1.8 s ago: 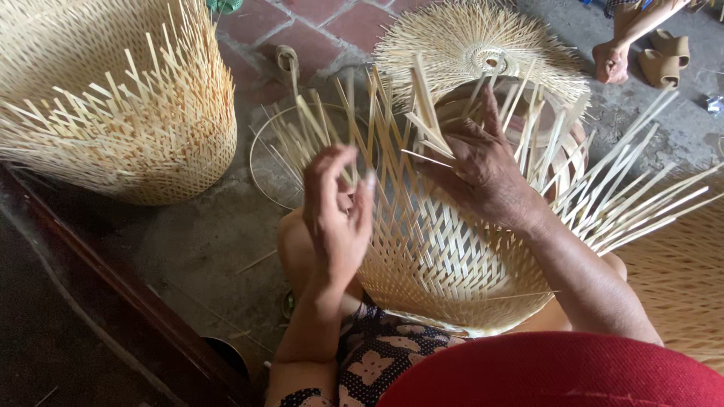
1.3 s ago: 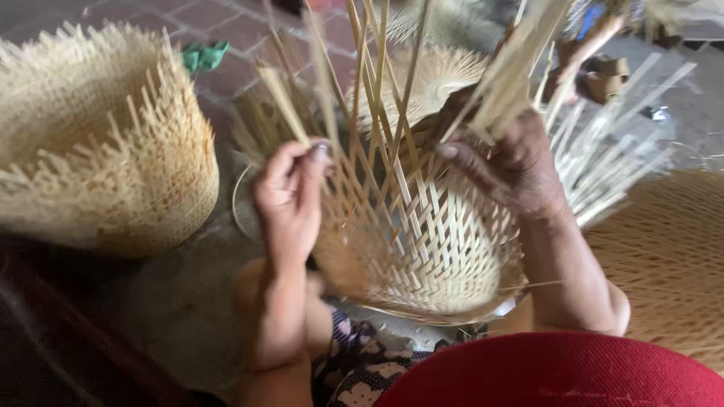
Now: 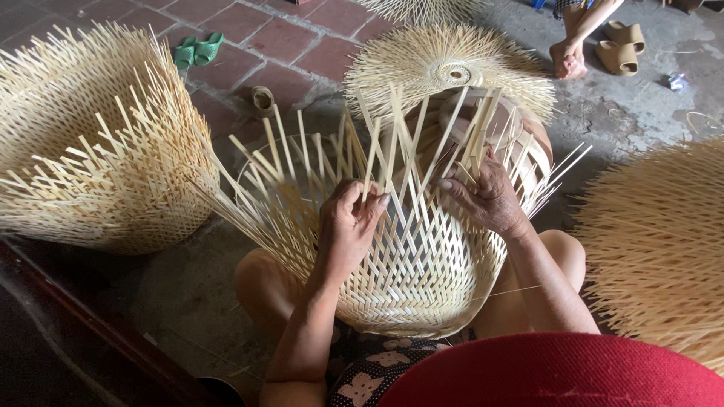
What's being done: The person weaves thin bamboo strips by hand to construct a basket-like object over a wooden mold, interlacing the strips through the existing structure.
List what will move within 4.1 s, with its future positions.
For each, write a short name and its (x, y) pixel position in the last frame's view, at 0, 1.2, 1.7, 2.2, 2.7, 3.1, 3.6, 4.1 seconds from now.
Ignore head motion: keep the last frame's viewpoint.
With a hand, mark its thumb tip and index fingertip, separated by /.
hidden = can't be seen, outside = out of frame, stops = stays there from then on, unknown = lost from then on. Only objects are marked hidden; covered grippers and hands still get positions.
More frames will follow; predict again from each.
left hand: (384, 199)/(379, 193) (398, 202)/(391, 192) (408, 205)/(398, 185) (411, 204)/(400, 189) (413, 206)/(405, 185) (431, 207)/(427, 196) (423, 198)/(412, 168) (415, 189)/(407, 186)
right hand: (440, 186)/(445, 169) (442, 184)/(444, 168) (439, 189)/(442, 165) (434, 192)/(435, 176) (437, 190)/(434, 174) (444, 204)/(440, 186) (447, 186)/(451, 166) (426, 186)/(427, 168)

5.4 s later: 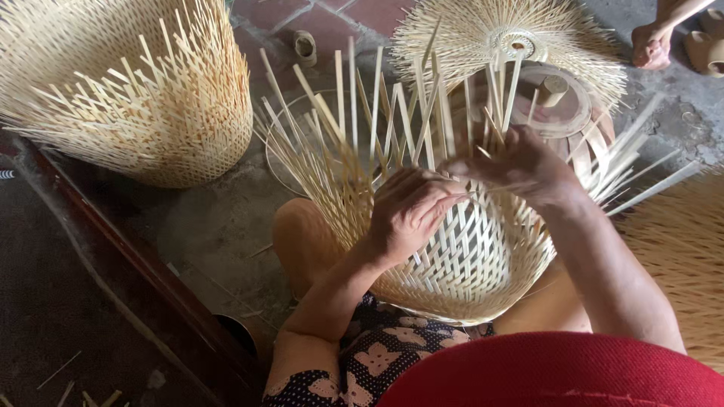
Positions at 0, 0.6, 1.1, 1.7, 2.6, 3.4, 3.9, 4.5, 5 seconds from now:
left hand: (460, 192)/(451, 191) (435, 180)/(425, 154) (405, 177)/(401, 174) (453, 186)/(446, 162) (461, 206)/(453, 194) (461, 197)/(452, 191) (460, 193)/(453, 189) (405, 174)/(387, 143) (422, 186)/(410, 164)
right hand: (467, 179)/(458, 160) (467, 166)/(470, 126) (473, 166)/(474, 147) (505, 161)/(501, 144) (500, 175)/(498, 128) (490, 189)/(504, 149) (472, 171)/(474, 146) (464, 166)/(482, 119) (466, 163)/(466, 129)

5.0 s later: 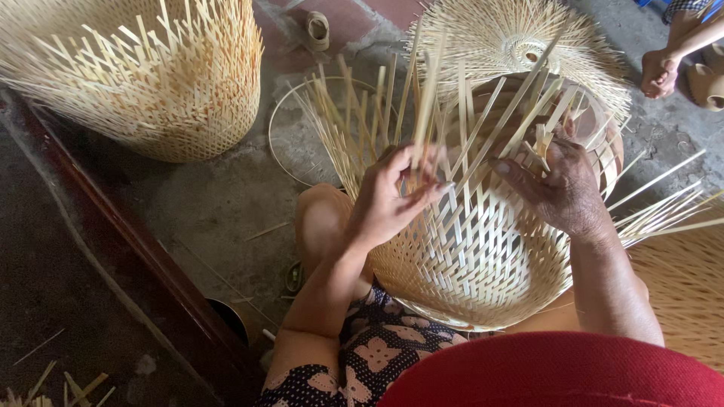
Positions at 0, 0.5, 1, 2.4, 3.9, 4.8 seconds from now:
left hand: (445, 182)/(437, 158) (459, 192)/(448, 173) (461, 187)/(448, 186) (439, 165)/(436, 159) (500, 191)/(494, 165) (508, 206)/(499, 188)
right hand: (494, 164)/(501, 129) (490, 167)/(494, 145) (484, 166)/(489, 158) (463, 149)/(472, 130) (546, 188)/(550, 176) (542, 200)/(542, 193)

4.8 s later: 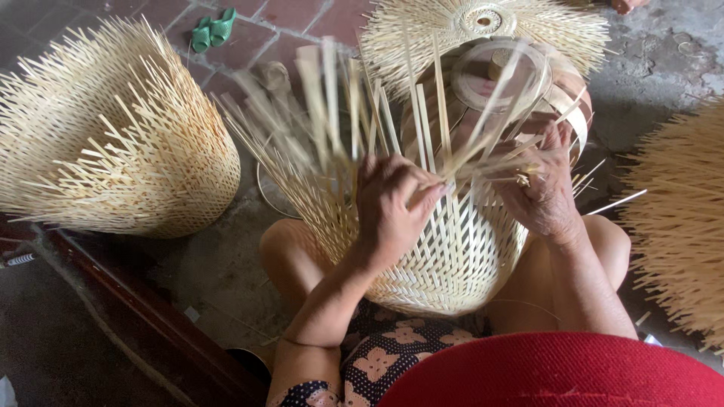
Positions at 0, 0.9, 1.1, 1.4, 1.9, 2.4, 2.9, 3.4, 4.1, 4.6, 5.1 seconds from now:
left hand: (451, 190)/(434, 177) (462, 204)/(453, 200) (467, 206)/(463, 209) (462, 202)/(460, 203) (451, 196)/(446, 181) (446, 190)/(435, 174) (432, 206)/(434, 172) (445, 207)/(440, 180) (413, 180)/(388, 161) (400, 174)/(366, 141) (408, 186)/(387, 157)
right hand: (489, 171)/(481, 167) (498, 189)/(487, 147) (490, 182)/(470, 139) (481, 181)/(483, 162) (471, 171)/(475, 151) (467, 179)/(481, 162) (459, 170)/(448, 130) (463, 175)/(466, 166) (454, 170)/(450, 145) (457, 166)/(457, 145) (468, 165)/(470, 157)

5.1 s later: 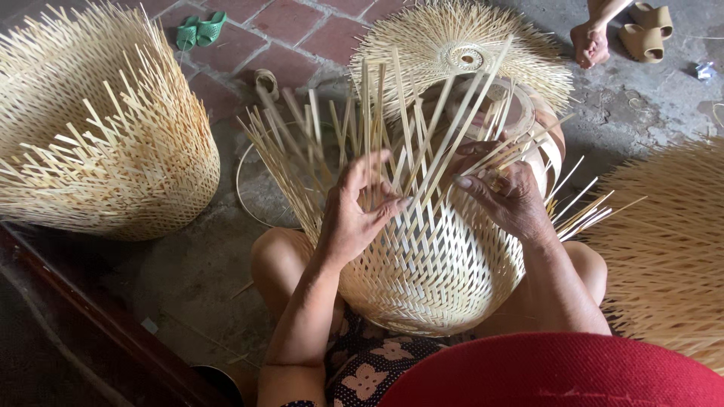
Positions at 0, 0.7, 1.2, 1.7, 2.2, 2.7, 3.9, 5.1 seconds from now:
partly woven bamboo basket with long loose strips: (416, 232) (415, 232) (419, 233) (420, 235) (420, 238) (421, 236) (422, 241) (395, 217)
left hand: (407, 199)/(389, 169) (418, 205)/(405, 175) (429, 210)/(418, 185) (433, 207)/(421, 190) (440, 215)/(437, 206) (432, 205)/(419, 191) (427, 199)/(418, 192) (409, 173)/(404, 172)
right hand: (461, 185)/(463, 178) (456, 183)/(459, 175) (456, 185)/(459, 174) (458, 187)/(458, 174) (477, 173)/(463, 154) (470, 183)/(479, 164) (440, 182)/(446, 176) (482, 171)/(495, 177)

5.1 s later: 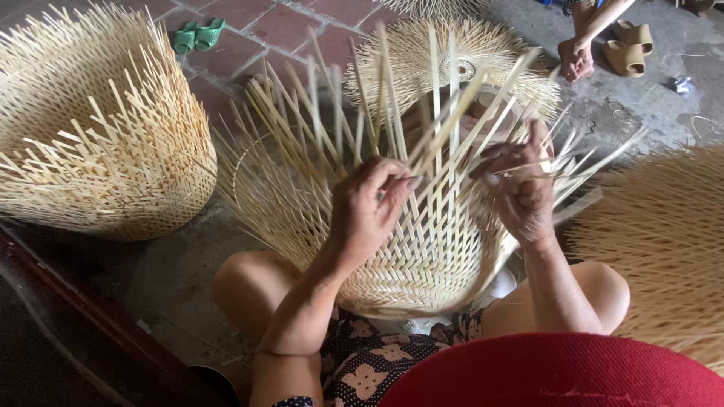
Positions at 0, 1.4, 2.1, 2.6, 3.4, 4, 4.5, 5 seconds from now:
partly woven bamboo basket with long loose strips: (396, 220) (403, 238) (406, 242) (399, 245) (403, 248) (402, 246) (406, 247) (402, 232)
left hand: (410, 178)/(406, 177) (440, 214)/(432, 194) (446, 226)/(442, 214) (456, 231)/(450, 221) (448, 217)/(448, 207) (452, 214)/(446, 211) (451, 217)/(443, 216) (437, 202)/(433, 180)
right hand: (480, 177)/(493, 183) (481, 197)/(480, 189) (478, 205)/(478, 198) (473, 215)/(469, 204) (466, 205)/(474, 199) (466, 209)/(465, 195) (469, 198)/(464, 184) (473, 195)/(464, 181)

